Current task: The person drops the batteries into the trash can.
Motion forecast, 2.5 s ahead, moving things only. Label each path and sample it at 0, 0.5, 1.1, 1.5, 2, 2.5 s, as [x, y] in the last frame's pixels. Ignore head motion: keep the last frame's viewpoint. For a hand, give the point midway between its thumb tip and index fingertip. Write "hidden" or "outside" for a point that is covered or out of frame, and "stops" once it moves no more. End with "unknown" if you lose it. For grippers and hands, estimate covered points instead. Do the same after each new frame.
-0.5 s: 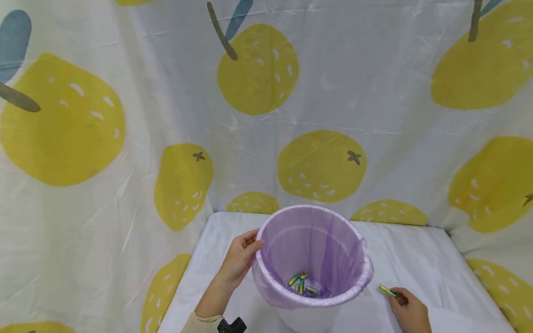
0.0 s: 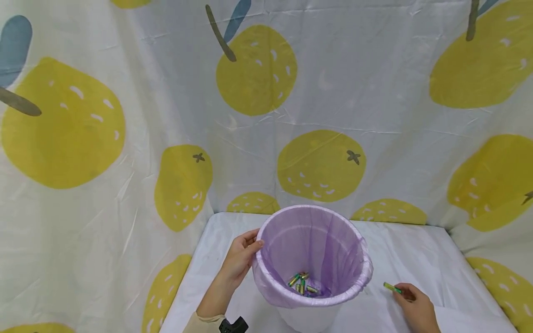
green and gold battery: [392, 289] [391, 278] [393, 263] [390, 246] [371, 228] [344, 230]
right hand: [402, 291] [399, 279] [401, 265] [398, 248] [381, 232] [353, 233]

